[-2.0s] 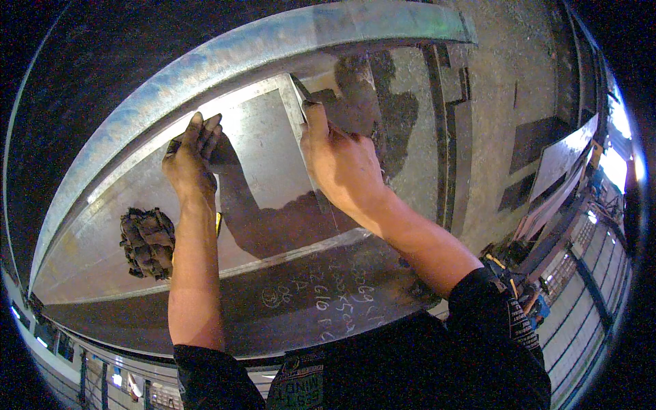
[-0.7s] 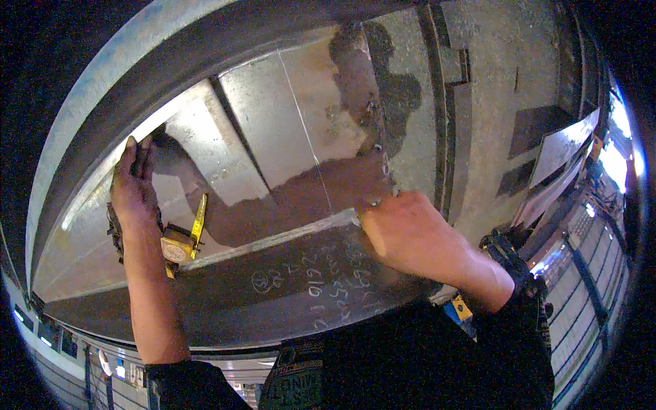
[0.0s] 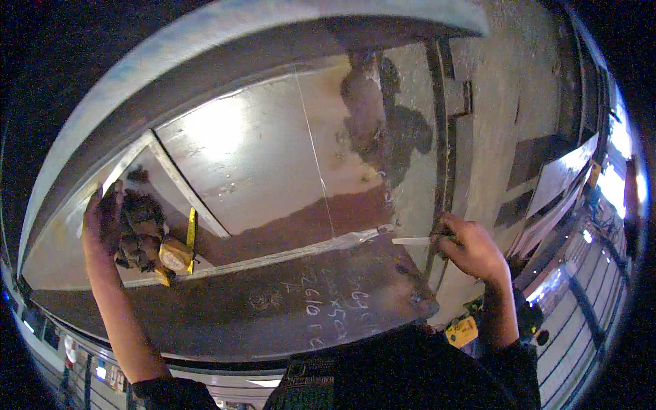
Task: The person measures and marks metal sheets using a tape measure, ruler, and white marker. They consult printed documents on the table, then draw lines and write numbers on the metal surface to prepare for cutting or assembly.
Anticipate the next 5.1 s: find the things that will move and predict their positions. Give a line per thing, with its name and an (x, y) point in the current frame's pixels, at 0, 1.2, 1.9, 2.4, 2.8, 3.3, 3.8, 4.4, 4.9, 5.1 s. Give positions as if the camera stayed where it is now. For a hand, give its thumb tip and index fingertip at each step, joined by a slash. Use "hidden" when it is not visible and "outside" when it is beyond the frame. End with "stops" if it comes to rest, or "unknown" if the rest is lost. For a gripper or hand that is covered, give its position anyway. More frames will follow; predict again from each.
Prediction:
white chalk marker: (412, 241) (458, 106) (433, 46) (414, 46) (366, 127) (382, 273) (380, 215) (163, 192) (204, 185) (245, 250)
yellow measuring tape strip: (191, 240) (191, 240) (191, 240) (191, 240) (191, 240) (191, 240) (191, 240) (156, 203) (198, 225) (264, 335)
left hand: (106, 193)/(112, 184) (312, 339)/(303, 339) (310, 326)/(315, 337) (308, 325)/(312, 333) (379, 323)/(370, 325) (443, 238)/(447, 235) (394, 280)/(394, 275) (475, 234)/(479, 228) (430, 286)/(429, 278) (385, 354)/(379, 344)
right hand: (437, 240)/(441, 235) (459, 110)/(458, 108) (440, 49)/(438, 42) (426, 51)/(411, 39) (387, 127)/(374, 110) (394, 287)/(396, 248) (389, 238)/(377, 207) (201, 164)/(185, 157) (183, 166)/(182, 153) (271, 261)/(264, 246)

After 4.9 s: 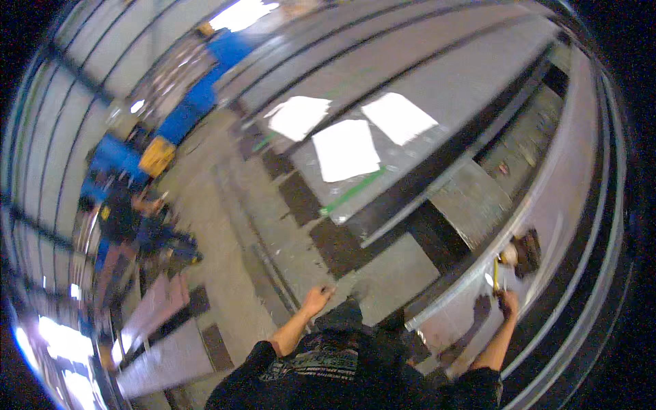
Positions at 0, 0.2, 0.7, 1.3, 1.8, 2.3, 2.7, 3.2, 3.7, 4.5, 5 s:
white chalk marker: (491, 282) (487, 301) (444, 310) (444, 372) (438, 372) (441, 375) (444, 376) (445, 375) (445, 375) (450, 357) (451, 357)
yellow measuring tape strip: (496, 275) (487, 288) (485, 310) (466, 364) (468, 359) (471, 357) (472, 357) (472, 357) (471, 358) (464, 351) (464, 350)
left hand: (339, 289)/(336, 290) (392, 262)/(394, 263) (460, 301)/(460, 306) (479, 338)/(480, 340) (481, 336)/(485, 340) (484, 335)/(488, 338) stops
right hand: (503, 291)/(504, 296) (477, 301)/(478, 301) (439, 306)/(449, 315) (443, 368)/(444, 372) (441, 366)/(439, 372) (447, 366)/(443, 373) (448, 369)/(446, 374) (449, 369)/(446, 374) (449, 370)/(446, 376) (448, 354)/(443, 357) (449, 353)/(444, 357)

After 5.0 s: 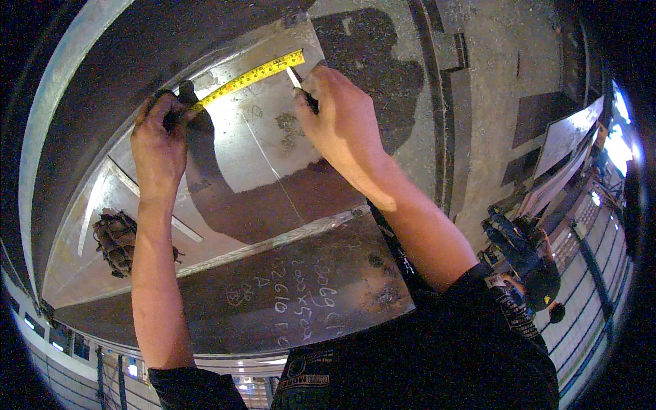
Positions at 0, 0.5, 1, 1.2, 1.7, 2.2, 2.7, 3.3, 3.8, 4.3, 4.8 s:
white chalk marker: (293, 78) (326, 113) (363, 37) (364, 32) (360, 33) (358, 33) (365, 161) (360, 163) (350, 164) stops
yellow measuring tape strip: (249, 77) (249, 77) (301, 60) (296, 57) (290, 59) (291, 59) (308, 181) (301, 181) (293, 183) stops
left hand: (184, 111)/(178, 107) (187, 112)/(179, 112) (238, 83)/(228, 72) (237, 80)/(226, 68) (231, 83)/(220, 74) (230, 84)/(219, 71) (258, 201)/(249, 185) (258, 200)/(247, 182) (247, 202)/(243, 188) (247, 202)/(243, 182) (241, 202)/(244, 185)
right hand: (299, 96)/(311, 83) (338, 128)/(352, 99) (357, 47)/(357, 26) (352, 41)/(354, 21) (356, 42)/(355, 24) (354, 42)/(355, 25) (366, 167)/(357, 145) (357, 171)/(350, 149) (345, 173)/(339, 150) stops

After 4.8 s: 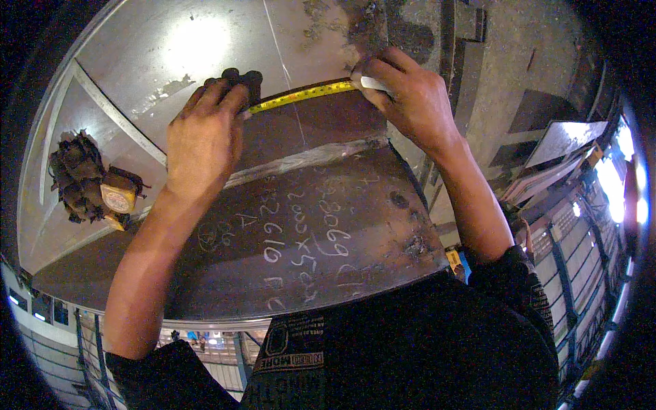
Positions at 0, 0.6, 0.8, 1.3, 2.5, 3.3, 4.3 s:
white chalk marker: (375, 84) (398, 71) (403, 80) (353, 100) (364, 103) (352, 101) (351, 101)
left hand: (231, 114)/(238, 91) (233, 115)/(241, 91) (229, 117)/(238, 90) (224, 122)/(236, 93) (226, 122)/(238, 89) (216, 127)/(230, 93) (216, 129)/(231, 92)
right hand: (366, 92)/(365, 69) (391, 78)/(402, 65) (408, 99)/(415, 89) (363, 117)/(372, 97) (369, 119)/(384, 105) (357, 119)/(372, 106) (354, 120)/(370, 106)

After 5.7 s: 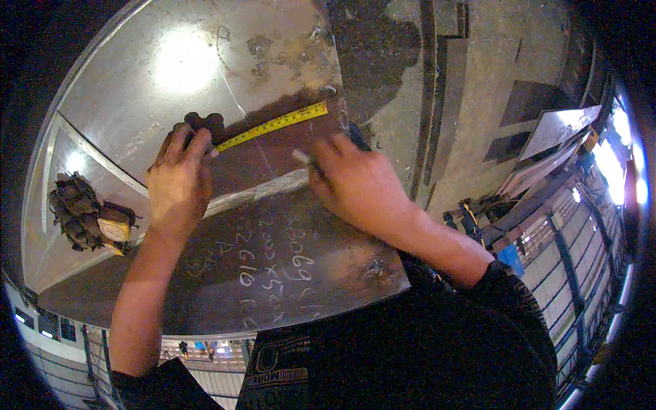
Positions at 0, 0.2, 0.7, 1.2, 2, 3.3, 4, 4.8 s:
steel L-shaped square: (65, 125) (65, 125) (65, 125) (65, 125) (65, 125) (91, 108) outside outside
white chalk marker: (302, 157) (318, 127) (312, 125) (309, 125) (337, 155) (348, 112) (326, 126) (388, 167)
yellow measuring tape strip: (272, 125) (270, 126) (270, 126) (268, 126) (265, 125) (61, 215) stops
left hand: (196, 163)/(201, 131) (194, 166)/(200, 131) (194, 167)/(200, 130) (192, 167)/(199, 130) (184, 162)/(189, 133) (150, 181)/(150, 176) (205, 23)/outside (146, 97)/(126, 64)
right hand: (322, 170)/(323, 153) (326, 144)/(339, 125) (320, 143)/(332, 124) (315, 144)/(328, 121) (346, 168)/(356, 154) (360, 124)/(365, 109) (307, 147)/(310, 130) (365, 182)/(368, 186)

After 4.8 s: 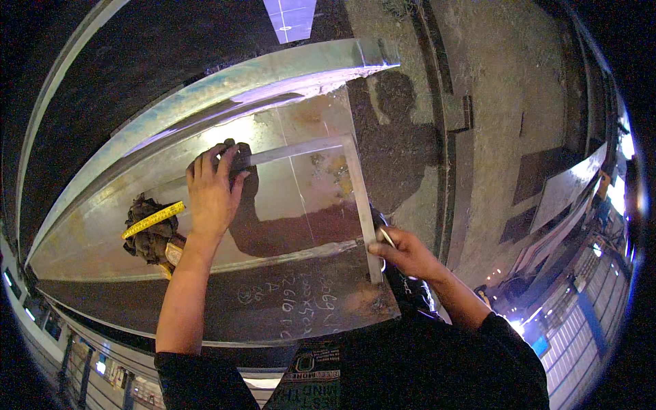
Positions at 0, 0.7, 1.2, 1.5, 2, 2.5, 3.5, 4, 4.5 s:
steel L-shaped square: (351, 152) (212, 143) (197, 154) stops
white chalk marker: (386, 238) (262, 173) (392, 140) (395, 119) (398, 81) (386, 111) (352, 186) (357, 172) (326, 185)
green plastic ruler: hidden hidden hidden (335, 346) (335, 346) (340, 369) (340, 187) (346, 159) (321, 168)
left hand: (243, 172)/(235, 146) (176, 323)/(147, 301) (346, 369)/(329, 363) (374, 381)/(346, 376) (378, 366)/(374, 362) (373, 369)/(374, 366) (241, 287)/(231, 272) (246, 257)/(238, 236) (253, 215)/(247, 195)
right hand: (372, 247)/(374, 250) (259, 191)/(270, 180) (394, 167)/(396, 160) (450, 134)/(452, 134) (397, 100)/(407, 96) (432, 123)/(431, 116) (360, 198)/(362, 182) (358, 178)/(365, 170) (340, 192)/(341, 180)

